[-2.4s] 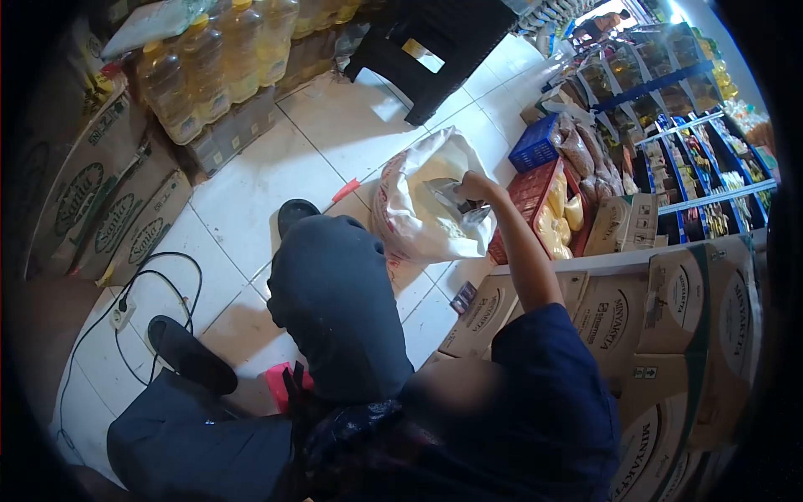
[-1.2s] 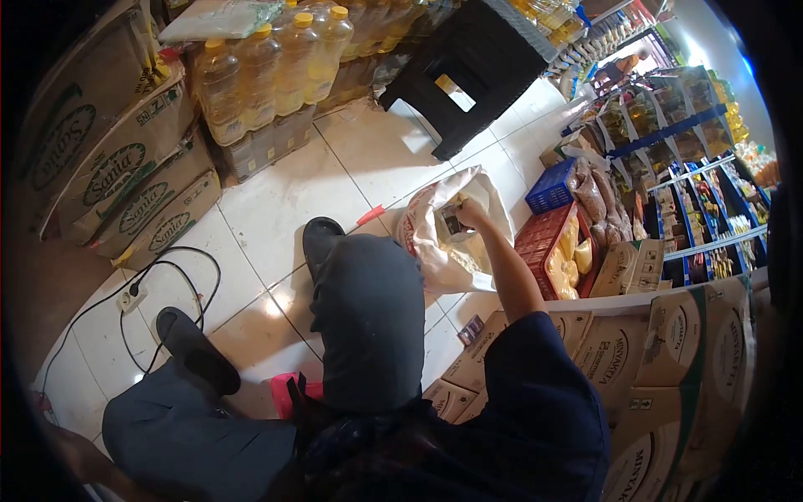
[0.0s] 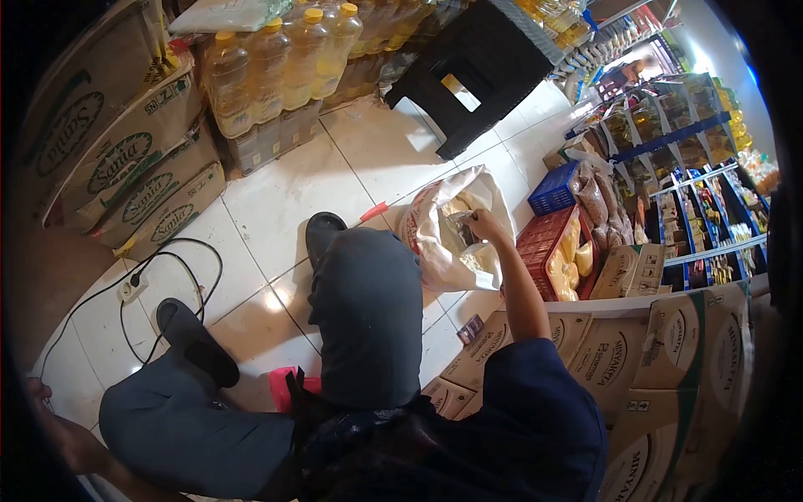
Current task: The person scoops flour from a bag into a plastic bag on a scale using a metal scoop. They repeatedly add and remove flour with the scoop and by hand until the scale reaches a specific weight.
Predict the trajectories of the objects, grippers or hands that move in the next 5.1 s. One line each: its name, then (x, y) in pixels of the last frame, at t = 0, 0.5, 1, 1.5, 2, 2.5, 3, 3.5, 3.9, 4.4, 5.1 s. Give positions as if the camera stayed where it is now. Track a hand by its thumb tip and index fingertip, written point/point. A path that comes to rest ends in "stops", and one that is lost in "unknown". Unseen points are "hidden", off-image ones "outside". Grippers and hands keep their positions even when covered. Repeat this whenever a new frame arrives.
metal scoop: (465, 228) (489, 225) (473, 164) (251, 68) hidden hidden hidden hidden (331, 190) (497, 234) (485, 257)
clear plastic bag of flour: hidden hidden (153, 461) (153, 461) (132, 447) (114, 439) (123, 439) (147, 456) stops
right hand: (462, 219)/(472, 222) (496, 225)/(504, 225) (489, 171)/(495, 175) (296, 52)/(300, 48) unknown

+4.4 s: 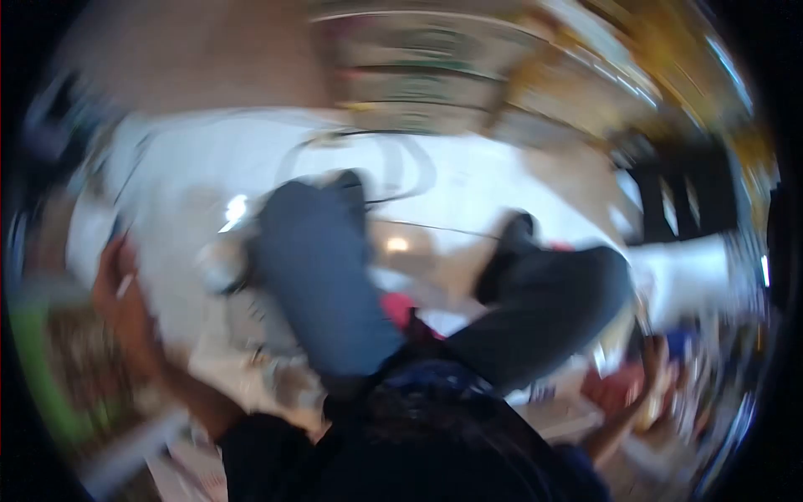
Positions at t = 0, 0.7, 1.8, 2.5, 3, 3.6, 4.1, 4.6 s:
metal scoop: (637, 333) (616, 344) (613, 301) (630, 315) (629, 320) (654, 305) (681, 226) (603, 31)
left hand: (124, 250)/(121, 237) (268, 212)/(317, 163) (283, 129)/(290, 121) (260, 139)/(275, 150) (252, 151)/(271, 158) (263, 166)/(294, 153) (85, 266)/(89, 263) (118, 400)/(109, 380)
right hand: (650, 336)/(649, 340) (627, 333)/(630, 338) (618, 301)/(619, 303) (634, 320)/(635, 326) (632, 325)/(634, 331) (658, 316)/(661, 320) (692, 242)/(695, 244) (647, 47)/(644, 39)

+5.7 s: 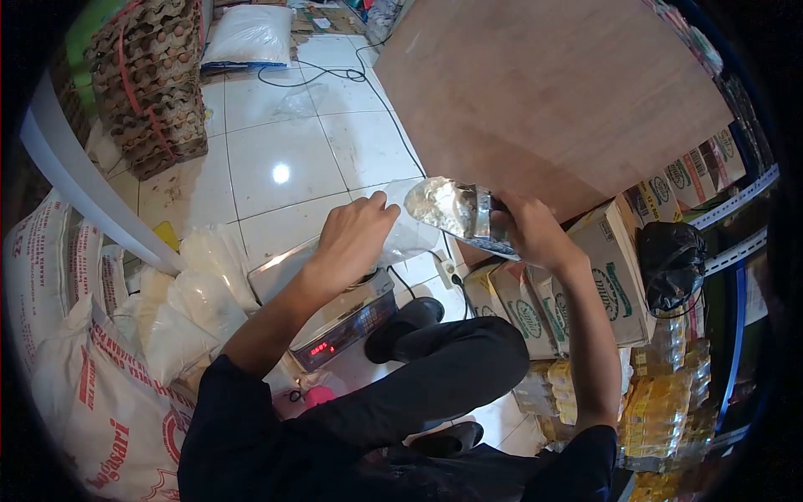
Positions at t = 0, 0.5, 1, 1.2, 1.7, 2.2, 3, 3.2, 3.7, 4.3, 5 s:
metal scoop: (458, 215) (418, 220) (509, 213) (604, 264) (581, 496) outside outside outside outside (576, 491) (583, 260)
clear plastic bag of flour: (401, 226) (386, 239) (385, 237) (380, 244) stops
left hand: (385, 225)/(384, 219) (381, 231)/(382, 230) (373, 231)/(373, 229) (380, 236)/(384, 229) (507, 283)/(510, 266) (600, 359)/(607, 353) (595, 343)/(605, 347) (593, 345)/(602, 348) (573, 330)/(575, 324) (540, 323)/(549, 316) (372, 224)/(380, 210)
right hand: (501, 216)/(497, 204) (433, 204)/(437, 203) (551, 219)/(541, 201) (630, 288)/(630, 269) outside outside outside outside outside (571, 500)/(576, 501) (612, 278)/(611, 269)

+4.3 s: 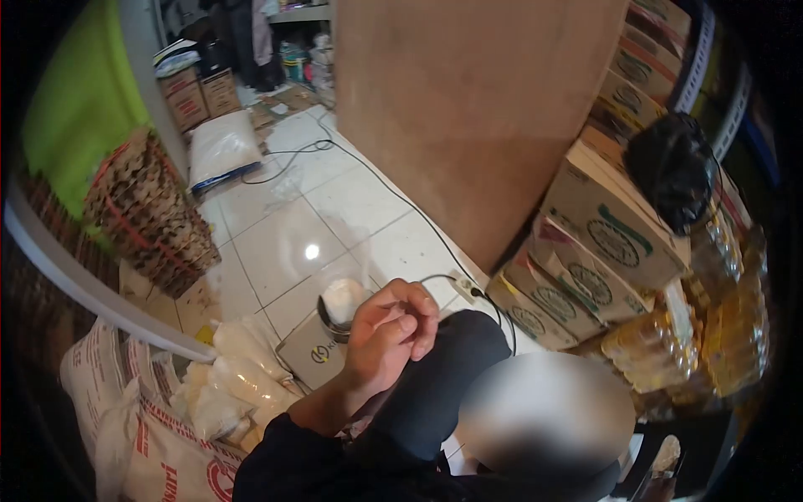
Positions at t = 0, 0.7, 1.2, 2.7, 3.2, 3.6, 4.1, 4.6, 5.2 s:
metal scoop: (662, 467) (518, 225) (360, 244) outside outside outside outside outside (638, 318)
left hand: (406, 321)/(422, 310) (288, 281)/(287, 269) (322, 283)/(321, 281) (521, 345)/(555, 326) (593, 344)/(606, 349) (580, 328)/(589, 348) (570, 330)/(579, 345) (502, 345)/(538, 342) (239, 322)/(256, 301)
right hand: (657, 479)/(665, 478) (557, 228)/(555, 217) (378, 223)/(382, 220) outside outside outside outside outside (662, 332)/(662, 320)

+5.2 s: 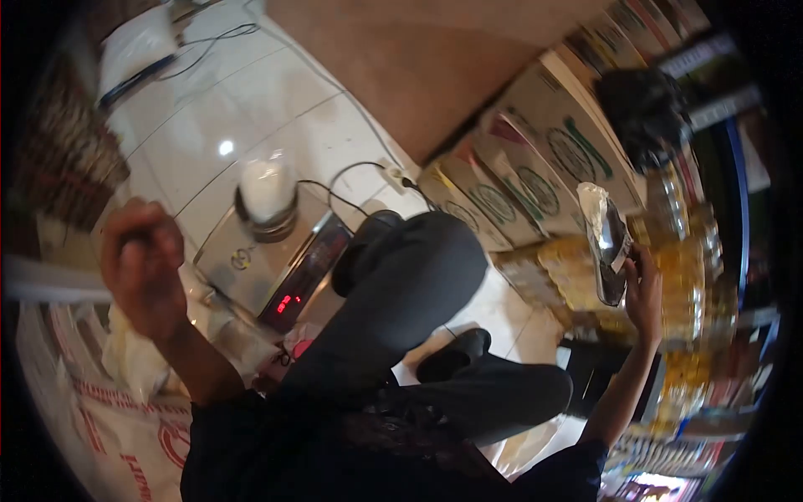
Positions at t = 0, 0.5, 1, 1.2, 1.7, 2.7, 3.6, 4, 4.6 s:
metal scoop: (606, 241) (370, 88) (255, 110) (301, 88) (591, 224) (525, 295) (515, 301) (516, 281) (500, 259)
clear plastic bag of flour: (267, 186) (253, 153) (264, 169) (273, 164) (264, 178) stops
left hand: (132, 247)/(153, 207) (223, 170)/(228, 147) (221, 164)/(221, 164) (223, 167)/(223, 165) (365, 155)/(375, 137) (518, 275)/(514, 257) (509, 266)/(503, 248) (504, 264)/(498, 245) (504, 253)/(499, 235)
right hand: (629, 262)/(630, 250) (423, 71)/(416, 57) (266, 83)/(273, 80) (343, 56)/(333, 49) (612, 239)/(613, 226) (530, 297)/(536, 299) (515, 286)/(522, 293) (526, 285)/(527, 282) (516, 274)/(519, 264)

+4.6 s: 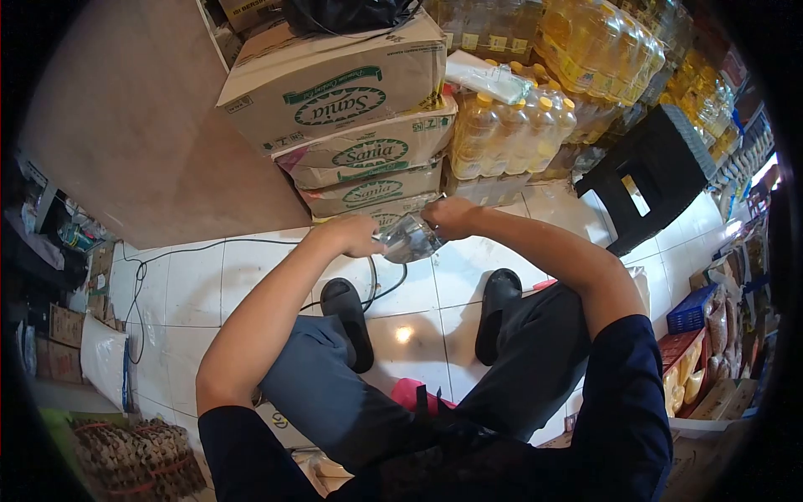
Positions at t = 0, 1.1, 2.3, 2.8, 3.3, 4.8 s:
metal scoop: (410, 237) (366, 237) (397, 265) (401, 265) (401, 274) (414, 264)
left hand: (383, 252)/(372, 237) (361, 197)/(351, 176) (283, 94)/(195, 100) (280, 111)/(233, 133) (278, 103)/(235, 130) (265, 109)/(235, 128)
right hand: (438, 230)/(431, 219) (400, 239)/(397, 224) (421, 258)/(414, 246) (427, 259)/(422, 247) (427, 267)/(424, 256) (439, 259)/(434, 247)

